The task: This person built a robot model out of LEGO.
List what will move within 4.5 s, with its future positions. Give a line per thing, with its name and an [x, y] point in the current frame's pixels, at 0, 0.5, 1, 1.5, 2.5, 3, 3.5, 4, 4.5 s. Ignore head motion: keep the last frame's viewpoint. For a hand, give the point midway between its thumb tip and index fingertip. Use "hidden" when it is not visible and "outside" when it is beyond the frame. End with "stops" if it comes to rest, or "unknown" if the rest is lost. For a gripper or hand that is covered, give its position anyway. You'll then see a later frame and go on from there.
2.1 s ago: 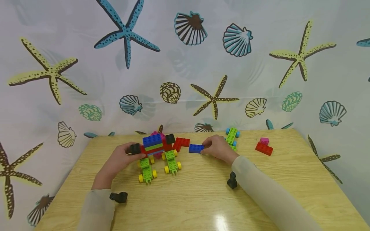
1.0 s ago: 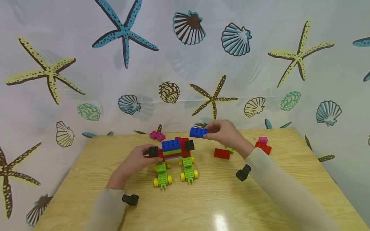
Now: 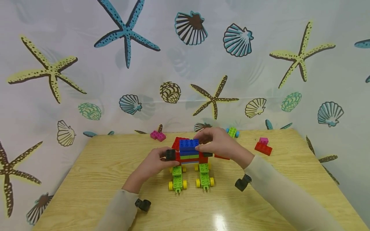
right hand: [184, 141] [182, 141] [175, 143] [176, 143] [183, 143] [183, 143] [183, 143] [184, 145] [184, 147]

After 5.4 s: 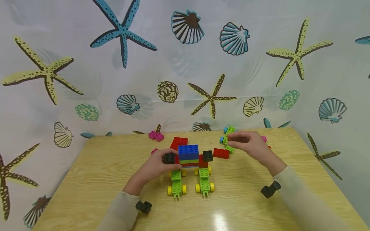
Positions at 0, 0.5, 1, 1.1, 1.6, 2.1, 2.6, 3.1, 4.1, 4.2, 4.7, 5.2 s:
red 2x4 brick: [262, 148] [262, 148] [262, 147] [262, 147] [262, 146] [263, 147] [254, 140] [228, 142] [199, 145] stops
right hand: [215, 138] [244, 137] [250, 141] [250, 142] [248, 145] [249, 144] [241, 139] [218, 139] [193, 140] [192, 141] stops

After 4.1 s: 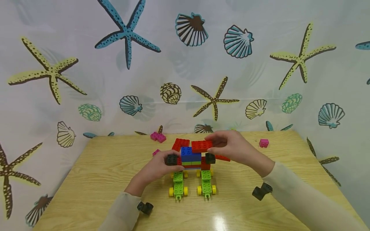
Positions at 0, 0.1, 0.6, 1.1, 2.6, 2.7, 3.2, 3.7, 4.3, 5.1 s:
LEGO robot model with yellow wheels: [191, 169] [191, 169] [192, 169] [192, 170] [192, 169] [192, 169] [197, 170] [221, 170] [245, 177] [259, 177]
blue 2x4 brick: [189, 153] [189, 153] [189, 153] [189, 153] [189, 152] [188, 152] [193, 153] [219, 153] [245, 160] [260, 161]
red 2x4 brick: [202, 146] [202, 147] [201, 148] [201, 148] [202, 148] [202, 148] [206, 148] [233, 149] [261, 155] [278, 157]
left hand: [174, 157] [174, 157] [174, 157] [175, 157] [175, 157] [175, 157] [176, 155] [175, 153] [195, 148] [208, 149]
right hand: [195, 142] [194, 142] [194, 144] [194, 145] [183, 146] [183, 146] [189, 146] [211, 147] [235, 153] [249, 154]

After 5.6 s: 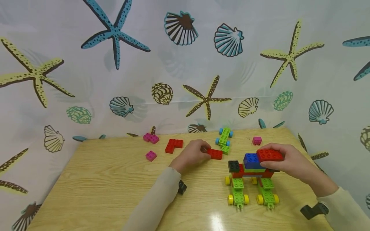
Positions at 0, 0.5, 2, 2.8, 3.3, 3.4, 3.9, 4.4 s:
LEGO robot model with yellow wheels: [253, 176] [242, 175] [211, 173] stops
blue 2x4 brick: [253, 159] [242, 157] [209, 161] stops
red 2x4 brick: [270, 155] [258, 153] [222, 152] stops
red 2x4 brick: [214, 154] [202, 143] [201, 153] stops
left hand: [199, 149] [186, 140] [184, 148] stops
right hand: [242, 153] [231, 151] [200, 150] [197, 148] stops

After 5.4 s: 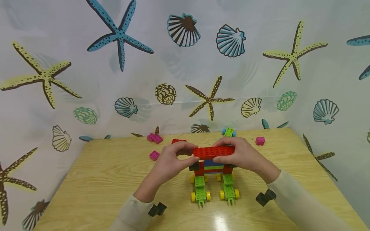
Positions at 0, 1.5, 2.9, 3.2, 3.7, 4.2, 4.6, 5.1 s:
LEGO robot model with yellow wheels: [213, 173] [214, 173] [213, 172] [212, 172] [207, 173] [197, 172] [189, 171] [180, 171]
blue 2x4 brick: [212, 161] [213, 161] [212, 161] [212, 161] [207, 162] [196, 161] [187, 160] [179, 159]
red 2x4 brick: [224, 151] [225, 152] [224, 151] [223, 152] [219, 152] [207, 151] [198, 151] [189, 150]
red 2x4 brick: [204, 153] [204, 154] [203, 153] [202, 153] [198, 154] [186, 154] [177, 153] [168, 152]
red 2x4 brick: [179, 141] [179, 141] [186, 146] [191, 148] stops
left hand: [187, 149] [168, 135] [173, 141] [177, 143] [176, 148] [170, 158] [173, 157] [165, 155]
right hand: [201, 150] [208, 149] [207, 149] [206, 149] [201, 151] [191, 149] [183, 149] [188, 138]

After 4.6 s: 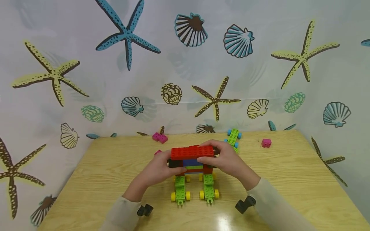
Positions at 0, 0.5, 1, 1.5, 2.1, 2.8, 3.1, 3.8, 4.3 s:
LEGO robot model with yellow wheels: [194, 172] [184, 171] [174, 166] [171, 165] [170, 165] [162, 166] [164, 165] [191, 166] [211, 166]
blue 2x4 brick: [192, 160] [184, 159] [173, 155] [169, 154] [169, 154] [160, 155] [162, 154] [190, 153] [210, 154]
red 2x4 brick: [203, 151] [194, 150] [182, 146] [178, 145] [178, 145] [169, 146] [170, 146] [200, 145] [221, 147]
red 2x4 brick: [182, 153] [172, 152] [162, 148] [158, 148] [158, 148] [148, 148] [150, 148] [180, 147] [200, 147]
red 2x4 brick: [195, 146] [195, 146] [195, 146] [196, 149] [197, 149] [197, 149] [204, 144] [205, 131] [210, 139]
left hand: [178, 157] [170, 155] [161, 153] [157, 152] [156, 152] [149, 151] [151, 150] [176, 150] [194, 150]
right hand: [188, 149] [193, 138] [192, 139] [191, 143] [190, 144] [191, 144] [196, 140] [200, 131] [203, 136]

